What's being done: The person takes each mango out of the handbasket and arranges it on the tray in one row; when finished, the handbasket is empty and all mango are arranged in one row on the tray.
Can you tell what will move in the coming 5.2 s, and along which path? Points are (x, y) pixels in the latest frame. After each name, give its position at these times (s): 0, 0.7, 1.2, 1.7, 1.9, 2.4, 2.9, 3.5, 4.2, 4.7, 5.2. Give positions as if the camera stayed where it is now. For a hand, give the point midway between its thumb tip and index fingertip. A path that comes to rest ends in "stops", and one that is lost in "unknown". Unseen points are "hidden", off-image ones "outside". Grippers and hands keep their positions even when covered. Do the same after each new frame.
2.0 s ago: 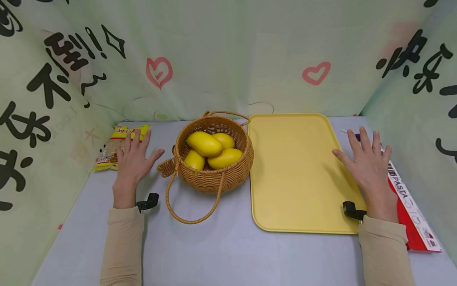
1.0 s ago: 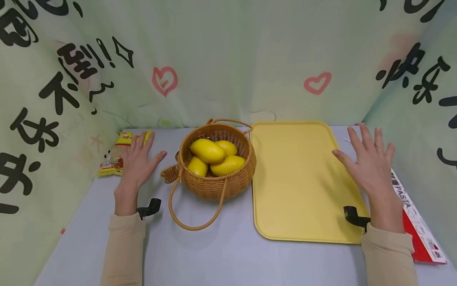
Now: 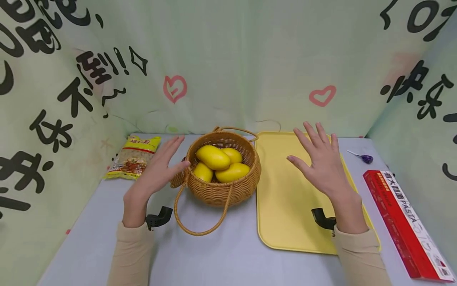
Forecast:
yellow mango: (213, 157) (213, 157) (213, 157) (213, 157) (213, 157) (211, 156) (211, 156) (208, 162) (210, 170) (212, 169) (214, 163)
right hand: (296, 144) (252, 150) (231, 154) (225, 151) (223, 151) (217, 154) (217, 154) (215, 160) (215, 169) (216, 169) (221, 161)

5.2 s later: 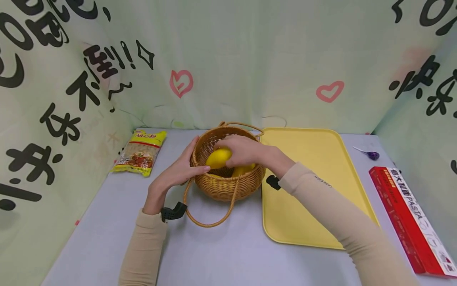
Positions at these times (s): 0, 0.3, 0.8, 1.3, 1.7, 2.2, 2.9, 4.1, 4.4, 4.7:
yellow mango: (220, 158) (227, 152) (244, 134) (268, 123) (280, 128) (279, 139) (272, 140) (270, 139) stops
right hand: (227, 156) (233, 150) (251, 134) (275, 123) (286, 128) (285, 137) (277, 141) (274, 137) (275, 130) (270, 121)

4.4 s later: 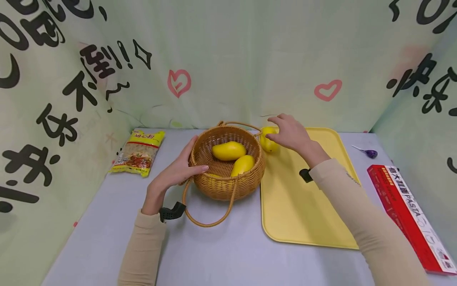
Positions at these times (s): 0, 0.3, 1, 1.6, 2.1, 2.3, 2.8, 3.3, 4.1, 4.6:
right hand: (273, 129) (269, 120) (237, 120) (220, 140) (218, 143) (219, 144) (223, 148) (225, 151) (225, 153) (224, 146)

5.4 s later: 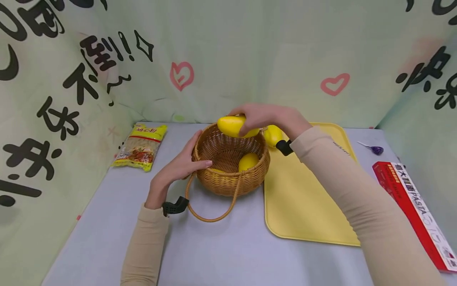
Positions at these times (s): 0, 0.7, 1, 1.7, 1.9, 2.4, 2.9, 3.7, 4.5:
yellow mango: (238, 126) (262, 114) (274, 116) (288, 123) (290, 125) (292, 134) stops
right hand: (239, 128) (268, 116) (280, 118) (294, 126) (295, 128) (297, 129) (298, 129) stops

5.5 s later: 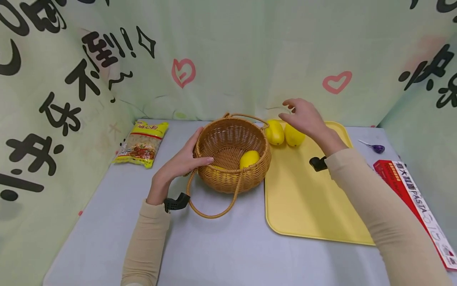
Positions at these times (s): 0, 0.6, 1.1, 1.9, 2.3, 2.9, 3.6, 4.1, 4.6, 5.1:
yellow mango: (249, 160) (249, 160) (249, 160) (249, 160) (249, 160) (249, 160) (246, 162) (245, 163) (239, 159) (237, 147)
right hand: (286, 111) (261, 113) (242, 124) (230, 141) (231, 145) (241, 161) (250, 165) (254, 161) (246, 156) (246, 146)

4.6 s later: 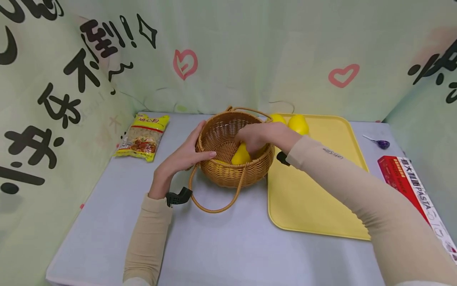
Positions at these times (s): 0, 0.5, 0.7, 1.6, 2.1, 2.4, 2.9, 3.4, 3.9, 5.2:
yellow mango: (243, 154) (241, 142) (243, 133) (274, 108) (299, 103) (311, 105) (324, 116) (323, 129) stops
right hand: (249, 151) (249, 142) (251, 134) (282, 109) (305, 105) (316, 106) (329, 116) (330, 123) (331, 124) (330, 117)

